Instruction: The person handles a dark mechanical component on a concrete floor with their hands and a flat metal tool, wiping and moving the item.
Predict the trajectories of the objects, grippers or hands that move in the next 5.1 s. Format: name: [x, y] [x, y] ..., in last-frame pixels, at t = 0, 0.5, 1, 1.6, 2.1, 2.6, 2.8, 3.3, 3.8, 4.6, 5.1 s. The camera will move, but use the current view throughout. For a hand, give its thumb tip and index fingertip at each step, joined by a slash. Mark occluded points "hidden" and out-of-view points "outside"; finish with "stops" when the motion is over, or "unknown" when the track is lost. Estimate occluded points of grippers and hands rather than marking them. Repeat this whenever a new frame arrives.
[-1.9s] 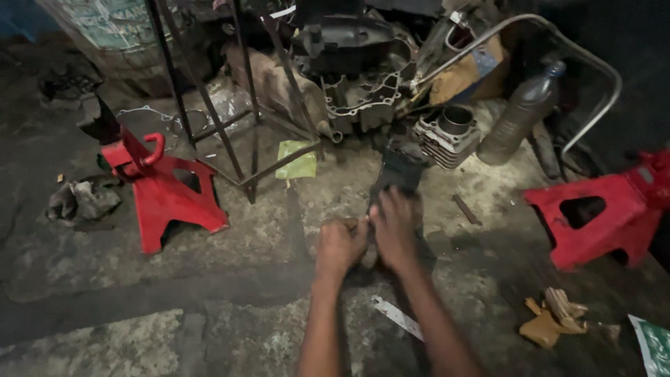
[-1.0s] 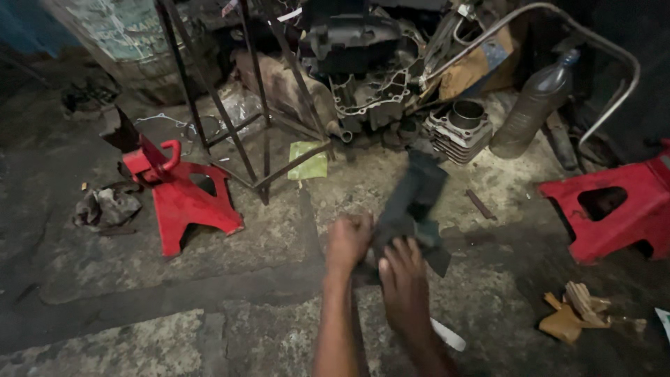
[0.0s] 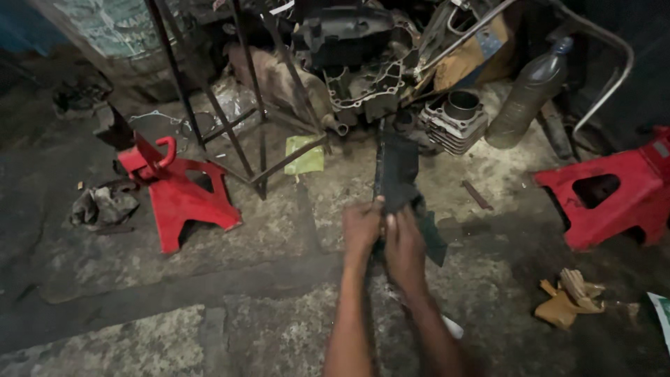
dark dirty rag: [415, 212] [415, 224] [407, 213] [412, 201] [416, 237] [413, 227] [407, 238] [405, 233] [404, 207] [390, 187] [399, 207]
left hand: [378, 201]/[375, 210] [385, 201]/[380, 210] [380, 206]/[382, 205] [391, 200]/[381, 222] [401, 194]/[388, 204] [389, 196]/[384, 211] [387, 197]/[384, 213] [383, 199]/[382, 216] [373, 184]/[382, 210] [375, 174]/[375, 191] [378, 172]/[376, 187]
right hand: [391, 221]/[392, 211] [399, 242]/[396, 240] [384, 229]/[392, 218] [375, 230]/[403, 204] [383, 255]/[398, 254] [382, 245]/[404, 224] [381, 255]/[405, 231] [375, 254]/[399, 224] [378, 233]/[393, 197] [376, 201]/[389, 176] [376, 225]/[393, 205]

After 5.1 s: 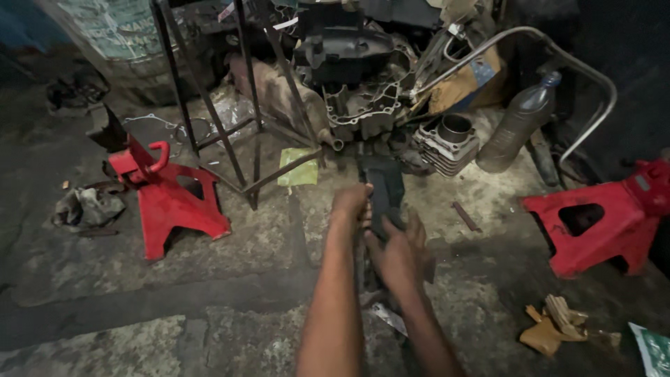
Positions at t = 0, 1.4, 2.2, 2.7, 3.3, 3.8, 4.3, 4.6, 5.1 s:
black elongated engine cover: [381, 207] [390, 196] [394, 199] [386, 195] [387, 194] [391, 193] [384, 197] stops
dark dirty rag: [392, 220] [406, 223] [411, 241] [412, 243] [412, 244] [418, 247] [410, 255] [415, 256] [413, 246]
left hand: [372, 184]/[369, 198] [384, 180]/[382, 193] [382, 182]/[383, 187] [380, 176]/[379, 187] [379, 178]/[379, 180] [382, 178]/[381, 181] [376, 180]/[375, 183] [382, 178]/[379, 182] [379, 180]/[380, 180]
right hand: [368, 237]/[386, 218] [384, 240]/[389, 224] [380, 269]/[392, 258] [412, 246]/[417, 247] [378, 265]/[390, 250] [375, 272]/[391, 256] [382, 273]/[401, 253] [379, 267]/[400, 245] [371, 276]/[389, 249]

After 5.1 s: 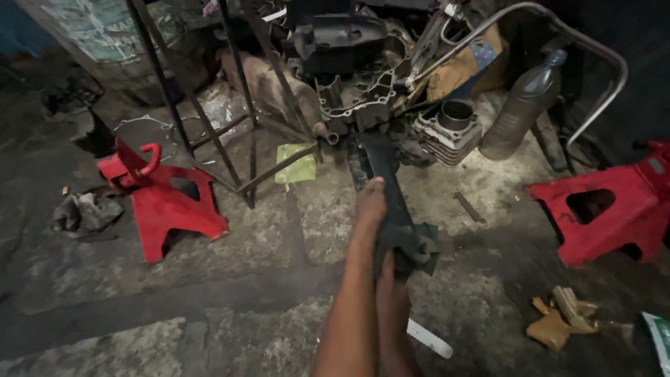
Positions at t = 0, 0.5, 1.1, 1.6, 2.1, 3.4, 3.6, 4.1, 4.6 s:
black elongated engine cover: [388, 195] [391, 197] [390, 188] [385, 184] [386, 185] [382, 185] [374, 191] [376, 185] [377, 184]
dark dirty rag: [417, 248] [421, 244] [415, 229] [401, 199] [405, 228] [404, 198] [401, 181] [398, 193] [403, 220]
left hand: [380, 179]/[381, 179] [386, 188]/[373, 179] [383, 185]/[373, 177] [379, 183]/[371, 176] [383, 185]/[373, 177] [370, 184]/[369, 180] [366, 174]/[369, 185] [368, 183]/[368, 188] [372, 182]/[359, 187]
right hand: [374, 280]/[392, 252] [378, 259]/[401, 212] [400, 244]/[408, 226] [396, 216]/[397, 199] [391, 179]/[396, 168] [392, 193]/[387, 190] [377, 165]/[378, 154] [392, 198]/[386, 186] [400, 187]/[401, 192]

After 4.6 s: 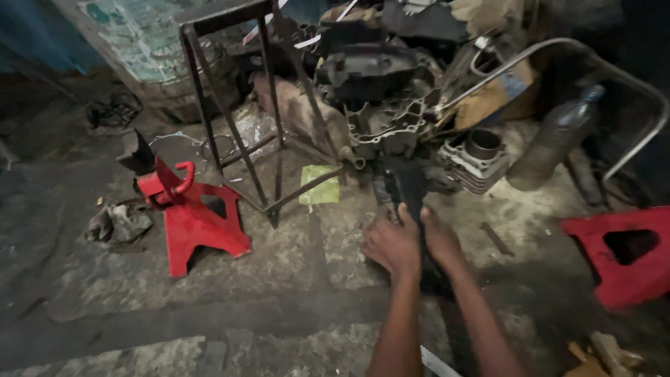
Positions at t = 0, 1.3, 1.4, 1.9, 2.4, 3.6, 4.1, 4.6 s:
black elongated engine cover: [408, 209] [417, 235] stops
dark dirty rag: [429, 246] [393, 245] [390, 227] [423, 227] [402, 271] [369, 269] [351, 358] [488, 300]
left hand: [402, 207]/[388, 212] [361, 265]/[408, 250] [371, 261]/[414, 248] [327, 278]/[387, 238] [356, 271]/[401, 244] [351, 239]/[342, 219] [393, 220]/[386, 223] [412, 233]/[408, 235]
right hand: [427, 212]/[427, 217] [399, 226]/[403, 245] [410, 212]/[411, 236] [462, 204]/[434, 203] [406, 205]/[402, 217] [379, 274]/[370, 265] [388, 310]/[383, 305] [503, 290]/[492, 296]

